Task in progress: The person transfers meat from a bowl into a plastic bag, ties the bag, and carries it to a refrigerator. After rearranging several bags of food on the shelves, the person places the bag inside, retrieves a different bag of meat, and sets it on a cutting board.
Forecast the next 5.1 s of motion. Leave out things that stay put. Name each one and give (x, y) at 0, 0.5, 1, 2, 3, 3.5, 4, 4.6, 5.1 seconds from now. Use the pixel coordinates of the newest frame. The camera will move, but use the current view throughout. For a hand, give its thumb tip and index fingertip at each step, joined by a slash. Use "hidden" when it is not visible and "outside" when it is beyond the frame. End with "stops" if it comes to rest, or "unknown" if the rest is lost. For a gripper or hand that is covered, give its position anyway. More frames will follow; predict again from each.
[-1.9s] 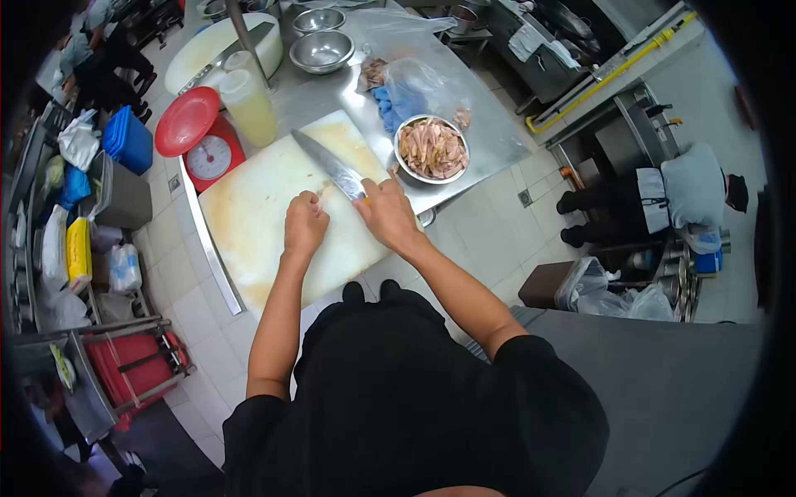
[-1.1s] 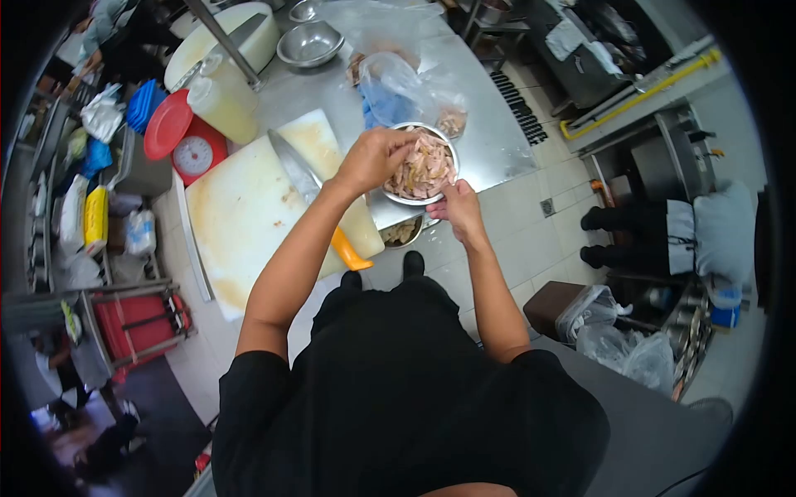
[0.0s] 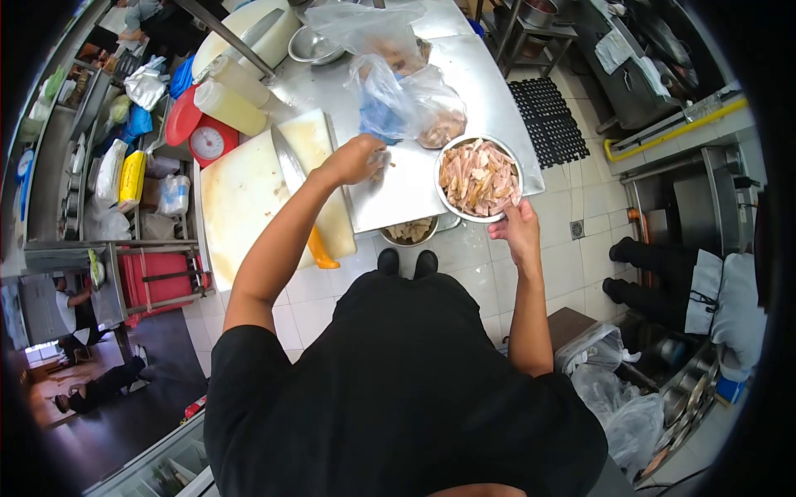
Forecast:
steel bowl: (479, 179) (480, 177) (479, 178) (451, 187) (419, 204) (486, 206) (507, 222) (496, 182) (506, 152)
pile of sliced meat strips: (479, 178) (480, 177) (479, 178) (451, 185) (419, 203) (486, 205) (507, 221) (496, 182) (506, 152)
clear plastic bag: (414, 102) (414, 102) (414, 102) (414, 102) (399, 102) (389, 30) (466, 116) (514, 127) (502, 111)
left hand: (378, 167)/(385, 152) (373, 189)/(397, 174) (378, 181)/(384, 173) (400, 135)/(405, 132) (342, 94)/(345, 95) outside (464, 68)/(468, 75) (504, 129)/(502, 126) (500, 129)/(498, 122)
right hand: (508, 202)/(502, 203) (506, 205)/(501, 208) (501, 206)/(501, 202) (477, 206)/(477, 205) (458, 215)/(453, 210) (525, 235)/(522, 229) (547, 247)/(546, 245) (537, 194)/(537, 195) (535, 166)/(535, 167)

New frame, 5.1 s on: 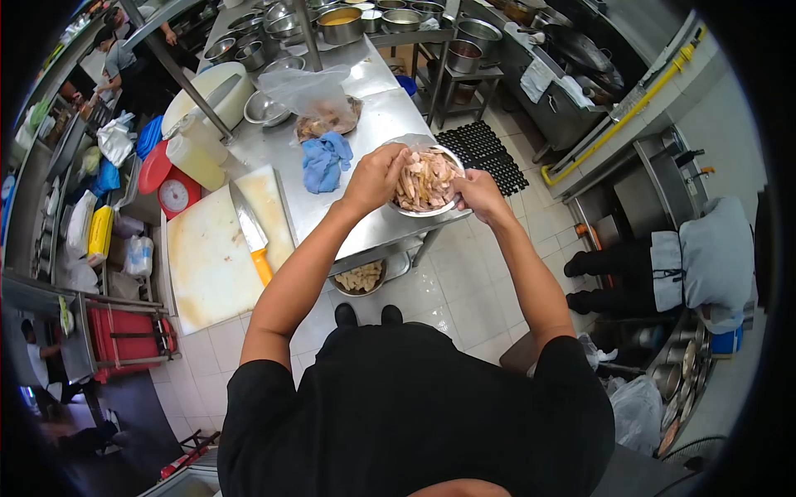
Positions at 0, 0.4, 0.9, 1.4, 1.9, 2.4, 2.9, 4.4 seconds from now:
steel bowl: (425, 180) (426, 183) (417, 163) (406, 153) (380, 139) (367, 127) (352, 134) (261, 82)
pile of sliced meat strips: (425, 180) (431, 183) (425, 162) (395, 155) (371, 162) (363, 163) (356, 167) (353, 167)
clear plastic bag: (414, 144) (398, 159) (375, 171) (381, 176) (373, 171) (368, 169) (360, 174) (354, 164)
left hand: (409, 155)/(409, 152) (425, 175)/(422, 173) (414, 138)/(410, 141) (373, 126)/(371, 127) (345, 128)/(348, 133) (334, 132)/(333, 133) (322, 146)/(324, 146) (316, 160)/(316, 163)
right hand: (451, 186)/(451, 187) (441, 173)/(443, 182) (433, 141)/(443, 150) (413, 135)/(416, 127) (374, 121)/(377, 114) (369, 114)/(371, 112) (374, 133)/(372, 129) (281, 56)/(286, 61)

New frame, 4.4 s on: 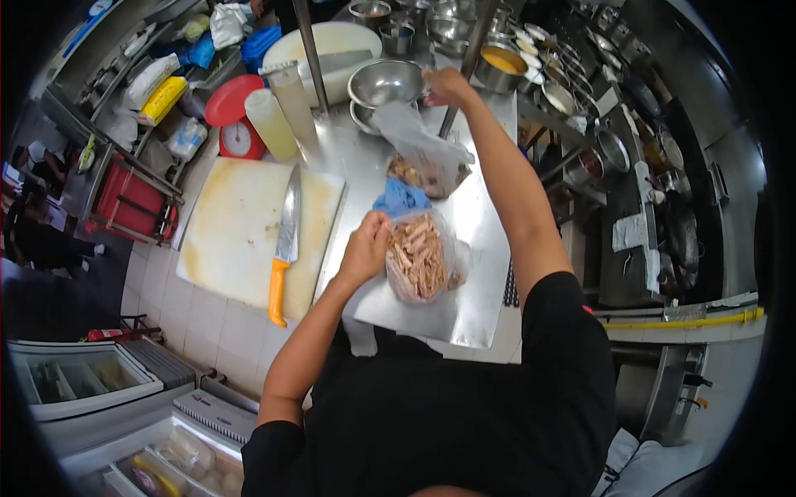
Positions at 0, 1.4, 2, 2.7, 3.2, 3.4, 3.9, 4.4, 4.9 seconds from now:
steel bowl: (387, 84) (374, 110) stops
pile of sliced meat strips: (418, 256) (467, 317) (482, 295) (498, 312) (459, 307) (442, 302) (427, 315) (420, 307) hidden
clear plastic bag: (420, 256) (480, 290) (495, 279) (503, 300) (471, 282) (456, 275) (437, 285) (429, 287) (428, 293)
blue cloth: (400, 199) (400, 199) (403, 198) (345, 292) (351, 282) stops
left hand: (388, 225)/(386, 225) (452, 223)/(449, 226) (411, 220)/(405, 201) (352, 313)/(348, 300) (453, 269)/(448, 265) (444, 273)/(440, 275) (422, 263)/(413, 272) (427, 318)/(391, 275) (453, 283)/(435, 253)
right hand: (424, 73)/(426, 80) (562, 276)/(565, 258) (537, 260)/(529, 255) (520, 261)/(523, 257) (516, 282)/(517, 253) (468, 302)/(469, 255) (430, 293)/(432, 271) (430, 268)/(427, 266) (427, 313)/(430, 302)

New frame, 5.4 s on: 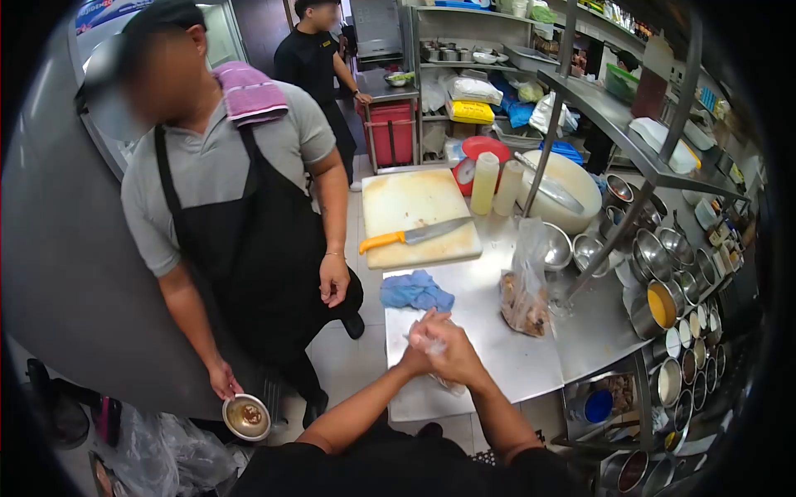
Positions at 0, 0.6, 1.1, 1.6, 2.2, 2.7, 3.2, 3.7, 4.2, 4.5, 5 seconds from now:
pile of sliced meat strips: hidden (460, 369) (462, 370) (469, 382) (467, 376) (481, 384) (475, 381) (474, 382) (486, 385) (491, 386) (481, 387)
clear plastic bag: (438, 354) (455, 347) (455, 348) (466, 340) (470, 360) (484, 367) (481, 370) (480, 369) (495, 371) (503, 373) (482, 384)
left hand: (454, 352)/(453, 323) (451, 350)/(457, 333) (459, 345)/(459, 333) (481, 357)/(476, 331) (461, 348)/(467, 332) (461, 354)/(469, 331) (461, 353)/(472, 338) (472, 358)/(479, 341) (481, 362)/(489, 345) (479, 355)/(488, 345) (478, 361)/(491, 356)
right hand: (419, 341)/(421, 338) (534, 332)/(527, 310) (589, 333)/(582, 321) (462, 330)/(463, 311) (524, 328)/(522, 316) (515, 348)/(522, 341) (517, 343)/(514, 338) (524, 317)/(521, 322) (541, 319)/(533, 327) (573, 334)/(576, 328) (506, 376)/(510, 376)

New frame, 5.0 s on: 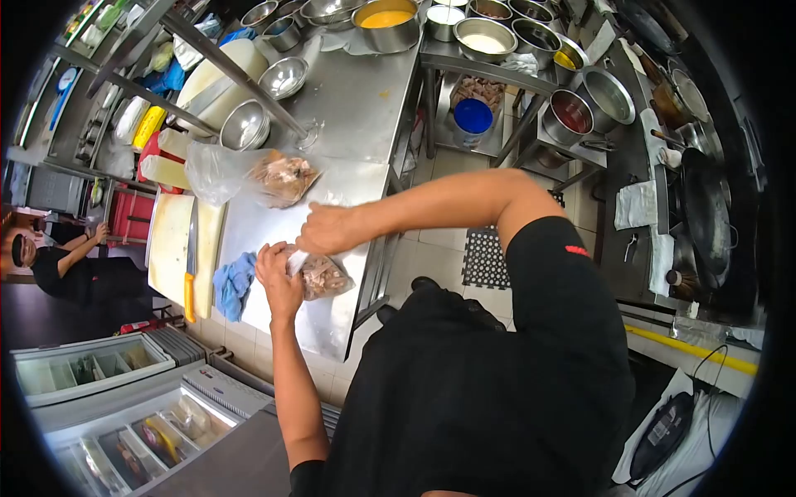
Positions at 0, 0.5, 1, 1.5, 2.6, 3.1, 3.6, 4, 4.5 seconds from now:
pile of sliced meat strips: (322, 276) (317, 237) (281, 279) (303, 267) (273, 286) (278, 279) (305, 278) (309, 275) (317, 262)
clear plastic bag: (320, 273) (315, 237) (279, 278) (299, 266) (275, 283) (280, 273) (296, 274) (300, 270) (310, 257)
left hand: (295, 268)/(294, 253) (270, 222)/(282, 225) (265, 269)/(273, 271) (278, 267)/(283, 268) (299, 265)/(297, 263) (287, 268)/(298, 258) (290, 268)/(283, 265) (292, 266)/(277, 266) (294, 264)/(275, 266)
right hand: (320, 245)/(322, 241) (292, 224)/(286, 213) (273, 277)/(288, 282) (247, 237)/(260, 244) (286, 264)/(281, 240) (291, 254)/(284, 237) (293, 260)/(287, 236) (295, 260)/(291, 242) (301, 260)/(297, 247)

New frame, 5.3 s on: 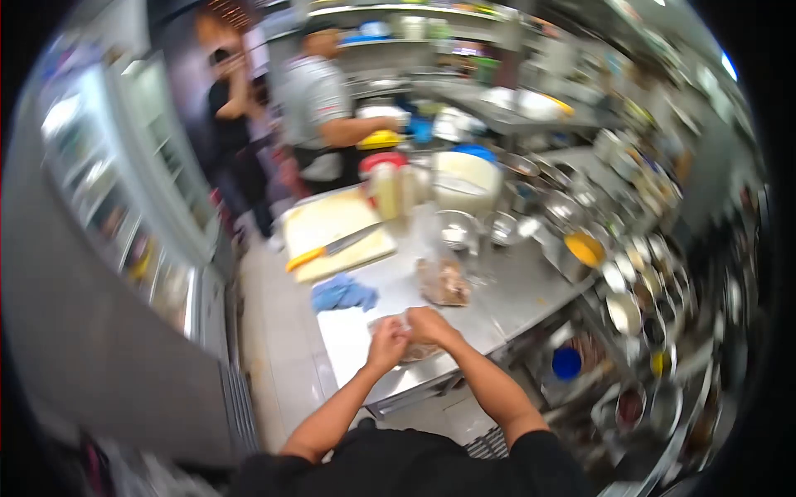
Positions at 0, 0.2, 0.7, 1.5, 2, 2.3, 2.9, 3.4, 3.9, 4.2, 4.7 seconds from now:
pile of sliced meat strips: (415, 347) (403, 345) (405, 350) (429, 350) (424, 348) (420, 345) (401, 337) (396, 334) stops
clear plastic bag: (410, 339) (400, 340) (403, 345) (426, 347) (422, 345) (416, 343) (401, 337) (396, 335) stops
left hand: (399, 338)/(397, 329) (401, 341)/(396, 330) (410, 344)/(399, 333) (403, 338)/(391, 333) (395, 337)/(386, 334) (391, 336)/(384, 334) (398, 343)/(390, 343) (401, 344)/(393, 343) (399, 347)/(394, 345) (397, 348)/(394, 348) (400, 352)/(395, 353)
right hand: (401, 336)/(412, 326) (393, 336)/(410, 327) (411, 341)/(411, 326) (406, 346)/(409, 334) (402, 348)/(402, 336) (397, 343)/(402, 337) (398, 347)/(396, 342) (398, 343)/(398, 341) (401, 350)/(399, 338) (398, 351)/(397, 343) (401, 355)/(400, 344)

